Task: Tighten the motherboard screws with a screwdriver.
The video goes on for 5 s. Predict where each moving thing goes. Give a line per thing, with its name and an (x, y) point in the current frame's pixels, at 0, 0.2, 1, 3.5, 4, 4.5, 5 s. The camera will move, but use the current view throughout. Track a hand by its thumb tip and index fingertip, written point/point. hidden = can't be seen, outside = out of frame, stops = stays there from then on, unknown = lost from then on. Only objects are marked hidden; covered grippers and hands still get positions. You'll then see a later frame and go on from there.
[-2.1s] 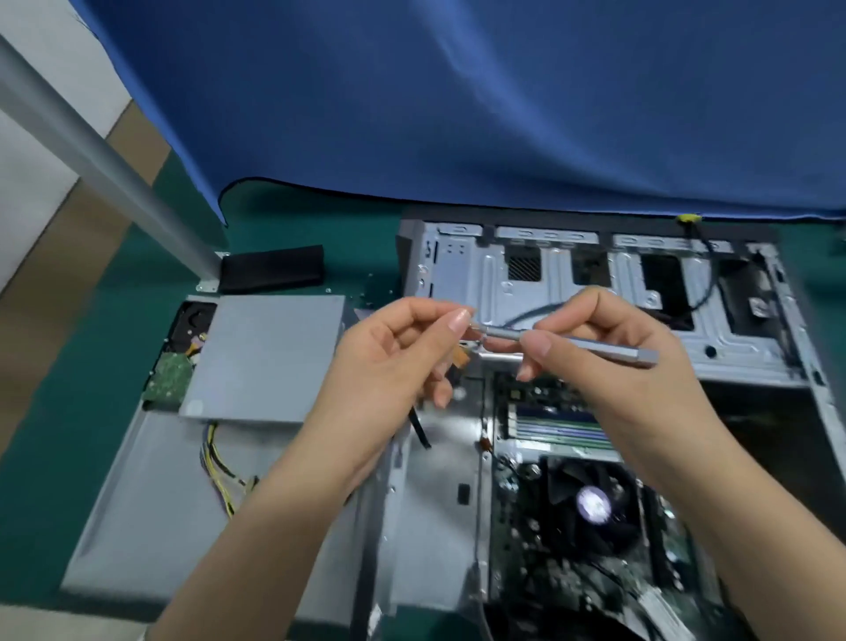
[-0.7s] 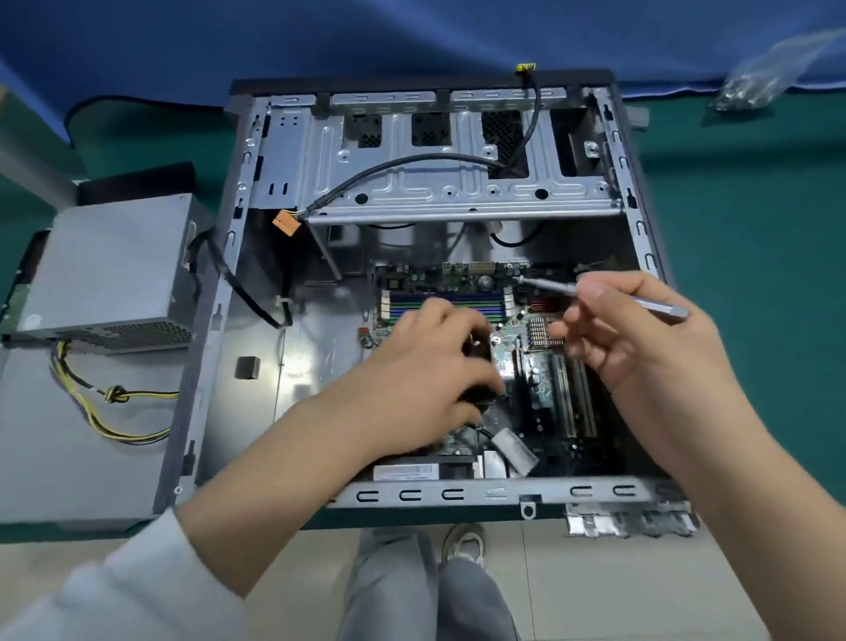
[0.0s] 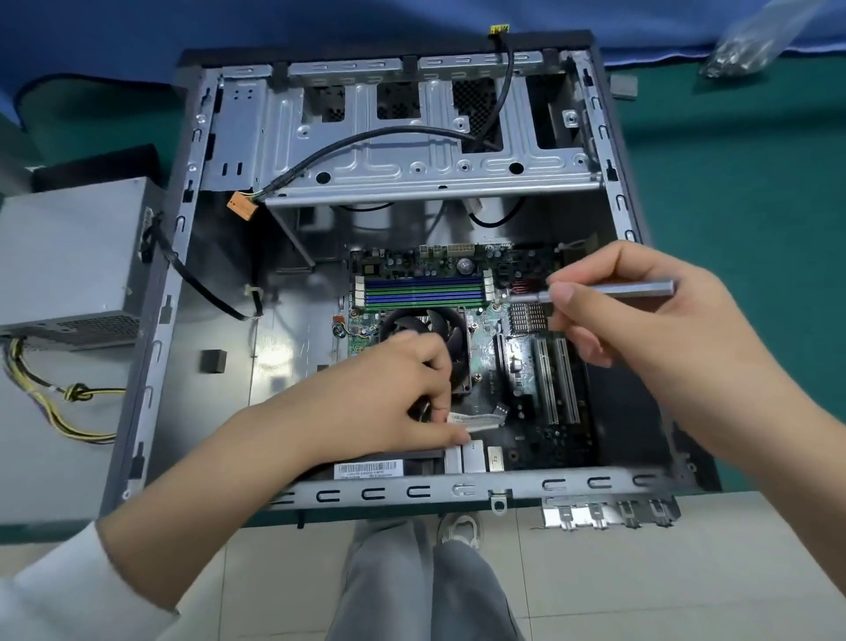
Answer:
silver screwdriver: (595, 292) (579, 311) hidden hidden hidden hidden hidden
black fan cable with white label: (473, 422) (425, 344) (413, 332) stops
left hand: (475, 438)/(435, 429) (431, 363)/(391, 376) (417, 344)/(371, 358) (419, 339)/(379, 357) stops
right hand: (547, 287)/(550, 299) (531, 322)/(550, 319) (535, 422)/(529, 425) (516, 426)/(537, 431) (521, 425)/(535, 429) (521, 426)/(537, 417) (518, 425)/(531, 425)

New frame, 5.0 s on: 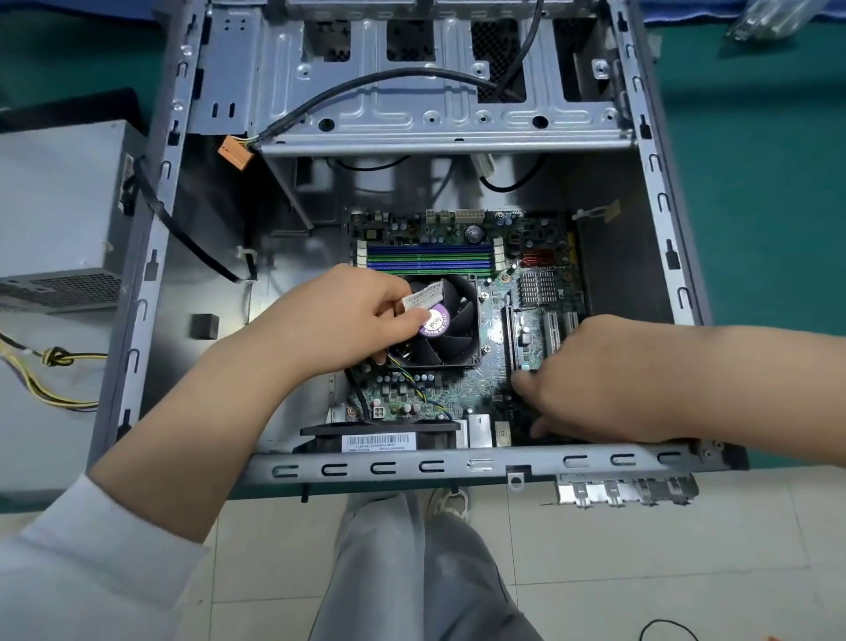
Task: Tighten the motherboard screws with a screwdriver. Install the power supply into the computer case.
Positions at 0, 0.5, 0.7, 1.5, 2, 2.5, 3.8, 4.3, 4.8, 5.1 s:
left hand: (428, 308)/(385, 325) (427, 308)/(384, 327) (428, 309)/(383, 328) (428, 308)/(382, 328) (428, 310)/(378, 326) (431, 303)/(409, 314) (55, 109)/(74, 83) (173, 192)/(195, 195) (214, 250)/(240, 199) (202, 229)/(223, 175)
right hand: (529, 400)/(541, 400) (556, 379)/(512, 373) (543, 399)/(569, 402) (524, 406)/(550, 387) (516, 403)/(568, 396) (512, 337)/(572, 356) (296, 46)/(288, 35) (295, 73)/(281, 59) (300, 89)/(286, 63) (298, 88)/(288, 67)

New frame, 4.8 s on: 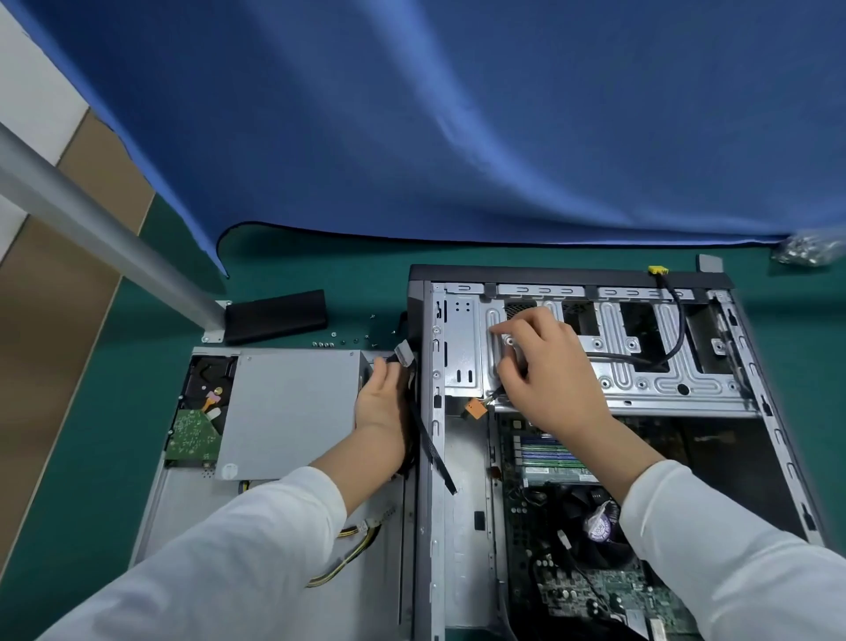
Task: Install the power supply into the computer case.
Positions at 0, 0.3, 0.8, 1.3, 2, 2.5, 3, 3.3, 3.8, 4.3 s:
green RAM stick: hidden hidden hidden hidden (491, 420) (598, 449) (587, 404) (600, 405) (617, 388) (558, 423)
left hand: (389, 429)/(404, 383) (385, 415)/(398, 368) (380, 406)/(390, 399) (385, 418)/(389, 392) (432, 442)/(454, 427) (559, 448)/(566, 426) (513, 430)/(511, 437) (501, 437)/(510, 426) (501, 423)/(503, 416) (514, 435)/(526, 415)
right hand: (508, 355)/(494, 332) (508, 355)/(496, 335) (510, 355)/(496, 335) (510, 354)/(496, 335) (550, 425)/(540, 369) (636, 459)/(626, 437) (620, 425)/(616, 433) (609, 425)/(621, 428) (633, 414)/(633, 411) (592, 416)/(588, 414)

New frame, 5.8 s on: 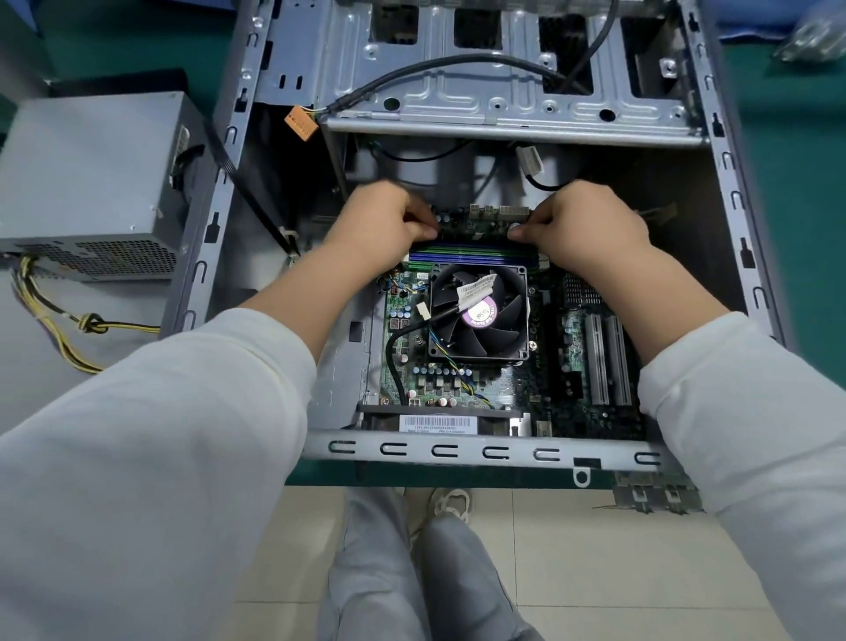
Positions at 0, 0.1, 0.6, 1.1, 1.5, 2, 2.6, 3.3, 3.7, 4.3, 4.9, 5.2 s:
green RAM stick: (472, 239) (470, 239) (470, 239) (471, 237) (465, 241) (465, 236) (467, 232) (455, 209) (465, 176) (474, 224) (474, 232) (474, 234)
left hand: (432, 230)/(437, 221) (432, 230)/(437, 221) (427, 233)/(435, 228) (427, 229)/(435, 226) (434, 231)/(445, 224) (431, 228)/(443, 222) (432, 230)/(451, 215) (409, 210)/(425, 207) (407, 196)/(422, 183) (427, 224)/(445, 203) (388, 226)/(443, 205) (401, 234)/(439, 212)
right hand: (503, 228)/(519, 237) (498, 230)/(520, 241) (502, 236)/(521, 242) (503, 232)/(526, 245) (494, 242)/(486, 234) (492, 238)/(482, 232) (495, 236)/(481, 227) (491, 216)/(452, 201) (468, 199)/(471, 200) (527, 229)/(512, 212) (537, 237)/(514, 229) (531, 241)/(513, 228)

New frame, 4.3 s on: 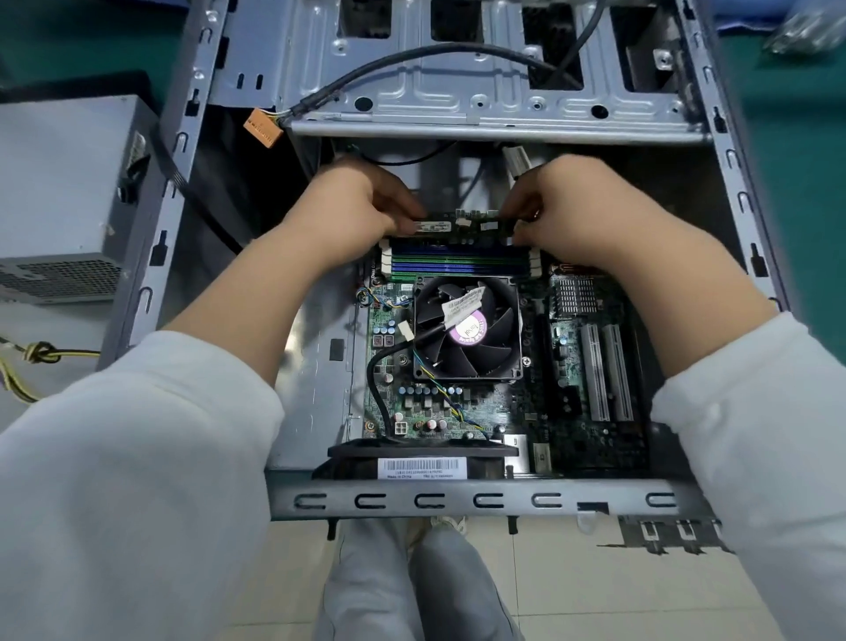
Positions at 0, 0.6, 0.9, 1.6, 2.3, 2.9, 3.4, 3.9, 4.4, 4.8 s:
green RAM stick: (460, 230) (461, 239) (461, 241) (459, 250) (457, 252) (458, 252) (460, 250) (450, 252) hidden hidden
left hand: (409, 231)/(428, 209) (368, 235)/(426, 211) (383, 243)/(422, 218) (413, 241)/(420, 229) (408, 242)/(393, 230) (408, 265)/(379, 261) (417, 234)/(376, 259) (389, 231)/(394, 229) (111, 259)/(142, 240) outside
right hand: (517, 235)/(500, 216) (528, 242)/(502, 234) (521, 247)/(502, 234) (493, 242)/(518, 233) (491, 244)/(521, 239) (526, 257)/(547, 250) (490, 240)/(543, 232) (501, 226)/(523, 228) (224, 183)/(246, 192) (162, 150)/(208, 163)

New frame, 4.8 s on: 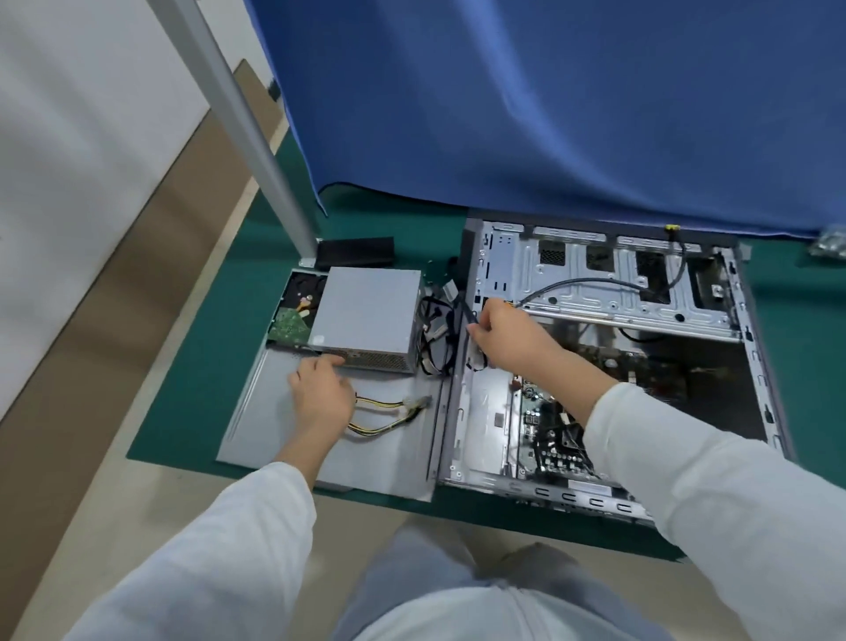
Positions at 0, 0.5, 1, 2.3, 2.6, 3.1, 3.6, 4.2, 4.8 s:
gray power supply with cables: (368, 316) (372, 309) (385, 318) (628, 392) (623, 395) (685, 379) (701, 379) (676, 382) (679, 385)
black fan cable with white label: (594, 411) (594, 411) (594, 411) hidden hidden (599, 425) (595, 424) (540, 396) (535, 390)
left hand: (338, 379)/(336, 359) (328, 332)/(339, 356) (352, 260)/(345, 309) (627, 339)/(615, 374) (586, 320)/(588, 353) (588, 433)/(567, 408) (587, 431)/(569, 420) (498, 444)/(488, 422) (498, 415)/(506, 420)
right hand: (471, 322)/(486, 328) (472, 334)/(484, 343) (504, 342)/(507, 322) (605, 426)/(595, 312) (600, 429)/(589, 301) (678, 401)/(662, 285) (701, 399)/(695, 284) (665, 403)/(662, 288) (657, 402)/(665, 287)

